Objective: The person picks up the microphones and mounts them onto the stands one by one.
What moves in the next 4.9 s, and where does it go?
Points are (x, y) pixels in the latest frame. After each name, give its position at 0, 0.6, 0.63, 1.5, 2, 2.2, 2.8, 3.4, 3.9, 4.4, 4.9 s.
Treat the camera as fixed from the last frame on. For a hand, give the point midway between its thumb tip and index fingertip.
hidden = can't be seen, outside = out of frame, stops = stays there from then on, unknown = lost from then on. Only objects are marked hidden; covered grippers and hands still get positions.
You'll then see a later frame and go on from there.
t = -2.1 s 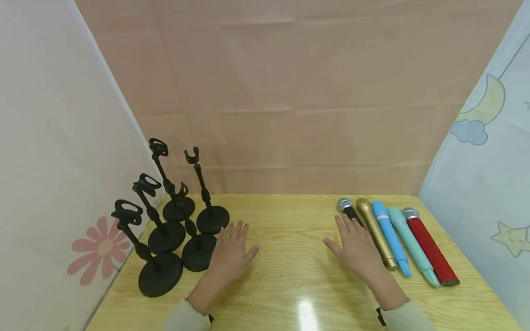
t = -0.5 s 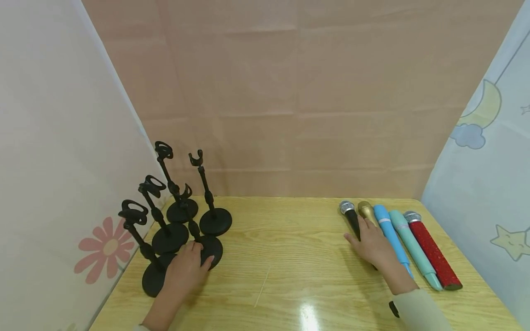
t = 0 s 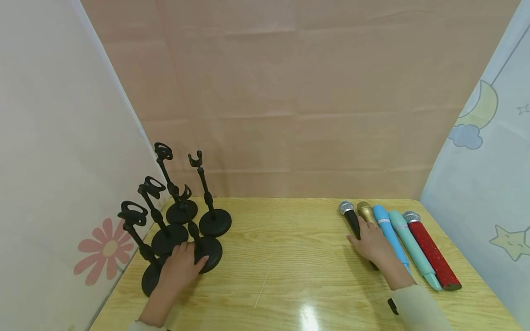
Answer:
black microphone with silver head: (356, 229) (357, 230) (357, 230) (357, 232) (357, 222) (354, 221) (351, 220) (349, 220) stops
black microphone stand with U-shaped clip: (194, 230) (193, 230) (193, 230) (197, 231) (199, 231) (204, 232) (211, 234) (223, 235) (231, 235) (238, 234) (243, 234)
right hand: (361, 228) (361, 227) (360, 227) (363, 235) (355, 220) (352, 215) (349, 214) (347, 213) stops

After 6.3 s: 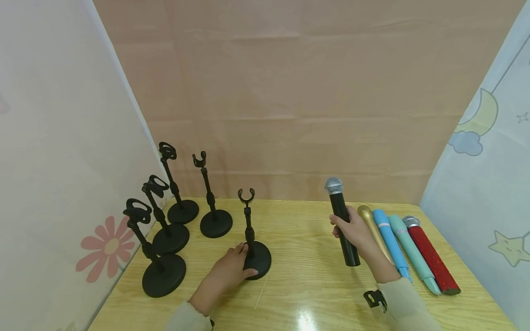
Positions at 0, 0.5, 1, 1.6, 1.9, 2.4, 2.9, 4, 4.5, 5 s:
black microphone with silver head: (343, 221) (342, 221) (341, 221) (342, 221) (343, 222) (342, 222) (343, 222) (336, 215) (335, 209) (331, 202)
black microphone stand with U-shaped clip: (250, 234) (250, 235) (250, 234) (249, 235) (249, 235) (251, 233) (260, 234) (277, 238) (283, 239) (289, 241)
left hand: (256, 262) (256, 262) (255, 262) (254, 264) (253, 266) (256, 265) (264, 265) (278, 267) (284, 268) (289, 270)
right hand: (339, 215) (339, 215) (338, 216) (338, 216) (339, 216) (338, 218) (339, 217) (333, 211) (332, 206) (325, 204)

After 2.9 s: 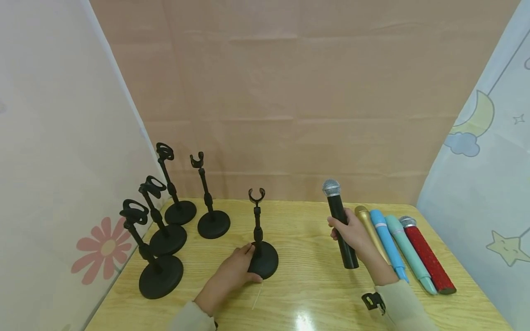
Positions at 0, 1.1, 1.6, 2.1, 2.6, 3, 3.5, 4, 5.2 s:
black microphone with silver head: (340, 222) (334, 216) (333, 210) (329, 202) (325, 195) (327, 190) (323, 184) (315, 181) (309, 190)
black microphone stand with U-shaped clip: (258, 234) (274, 239) (281, 240) (287, 241) (289, 243) (291, 244) (292, 243) hidden (297, 245)
left hand: (262, 266) (276, 268) (282, 269) (287, 271) (289, 272) stops
right hand: (337, 217) (331, 211) (329, 206) (323, 205) (319, 197) (317, 194) (311, 188) (301, 189) (294, 198)

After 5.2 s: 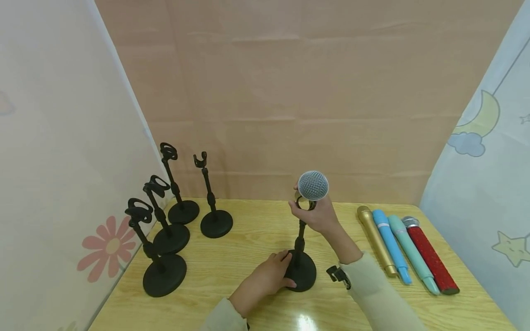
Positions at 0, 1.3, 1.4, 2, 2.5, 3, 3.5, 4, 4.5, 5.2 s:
right hand: (297, 197) (295, 205) (295, 205) (297, 202) (305, 202) (318, 211) (315, 231) (309, 247) (307, 257) (305, 271)

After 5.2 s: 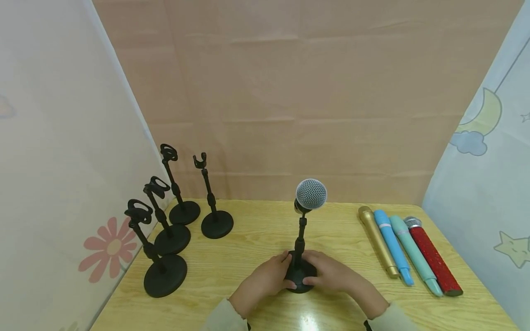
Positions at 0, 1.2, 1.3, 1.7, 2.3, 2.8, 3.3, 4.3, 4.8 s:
black microphone with silver head: (309, 197) (309, 197) (309, 197) (309, 197) (309, 197) (309, 197) (309, 197) (309, 198) (307, 213)
left hand: (298, 274) (308, 245) stops

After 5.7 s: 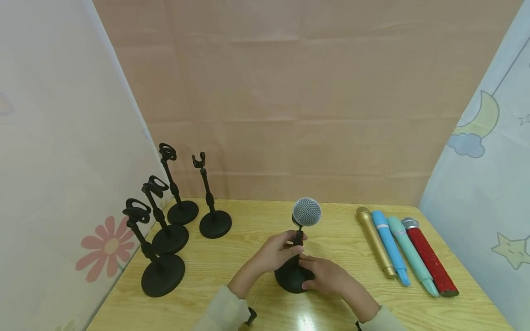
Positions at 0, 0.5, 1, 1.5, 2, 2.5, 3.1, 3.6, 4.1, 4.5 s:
black microphone with silver head: (306, 213) (306, 213) (306, 213) (313, 205) (324, 194) (332, 184) (336, 174) (338, 170) stops
black microphone stand with U-shaped clip: (297, 248) (297, 248) (297, 248) (304, 240) (314, 228) (321, 217) (325, 207) (328, 202) stops
left hand: (309, 247) (308, 249) (298, 273) (304, 266) (312, 254) (319, 242) (324, 233) (324, 228) (325, 226) (318, 231)
right hand: (305, 279) (305, 279) (304, 279) (311, 269) (318, 256) (325, 246) (330, 235) (331, 229) stops

